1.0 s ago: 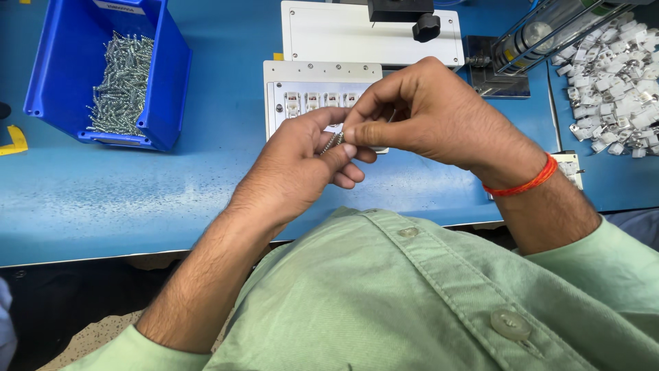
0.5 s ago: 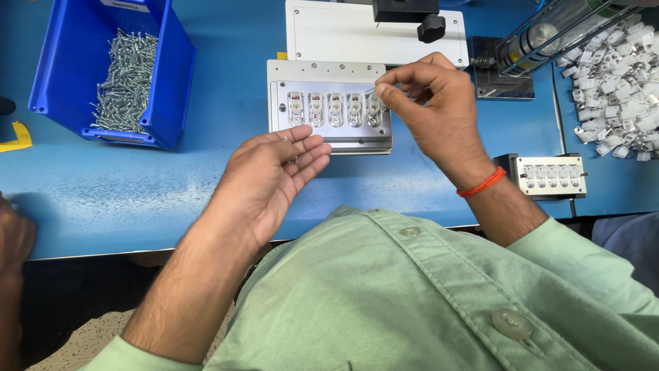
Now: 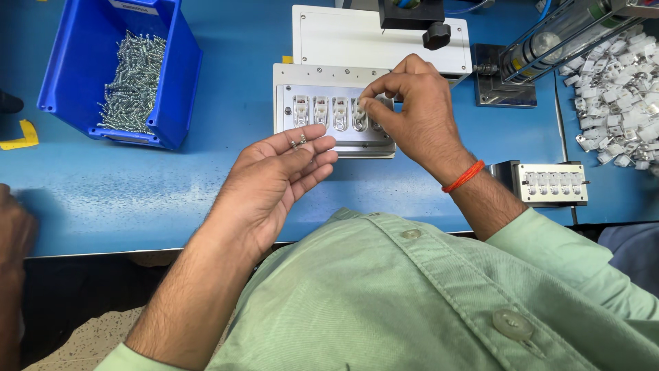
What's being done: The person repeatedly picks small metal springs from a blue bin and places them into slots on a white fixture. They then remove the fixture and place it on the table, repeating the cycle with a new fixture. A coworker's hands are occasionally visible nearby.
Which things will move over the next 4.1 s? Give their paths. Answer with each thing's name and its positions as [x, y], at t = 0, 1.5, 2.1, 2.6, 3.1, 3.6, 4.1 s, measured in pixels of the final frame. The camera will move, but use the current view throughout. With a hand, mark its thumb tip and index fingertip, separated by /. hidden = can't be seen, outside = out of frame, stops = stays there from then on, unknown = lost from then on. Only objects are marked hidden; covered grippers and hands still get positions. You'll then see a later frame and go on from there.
bunch of small metal springs: [298, 142] [286, 133] [305, 118] [267, 135] hidden hidden hidden
small metal spring: hidden hidden hidden hidden [296, 130] [301, 101] [293, 110]
left hand: [309, 142]/[324, 131] [288, 123]/[299, 113] [304, 115]/[322, 110] [282, 130]/[300, 131] [306, 136]/[314, 142] [304, 124]/[278, 96] [257, 155]/[256, 146]
right hand: [361, 105]/[367, 102] [343, 111]/[345, 99] [325, 130]/[320, 116] [330, 104]/[332, 98] [310, 123]/[307, 114] [313, 100]/[314, 91] [301, 110]/[303, 92]

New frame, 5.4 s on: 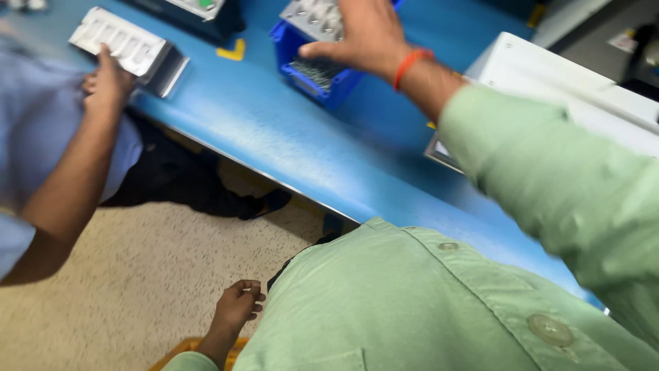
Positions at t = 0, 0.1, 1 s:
white five-slot fixture with parts: [338, 35] [331, 30] [311, 22]
left hand: [255, 285]/[260, 284] [257, 279]/[261, 279] [301, 230]/[293, 243]

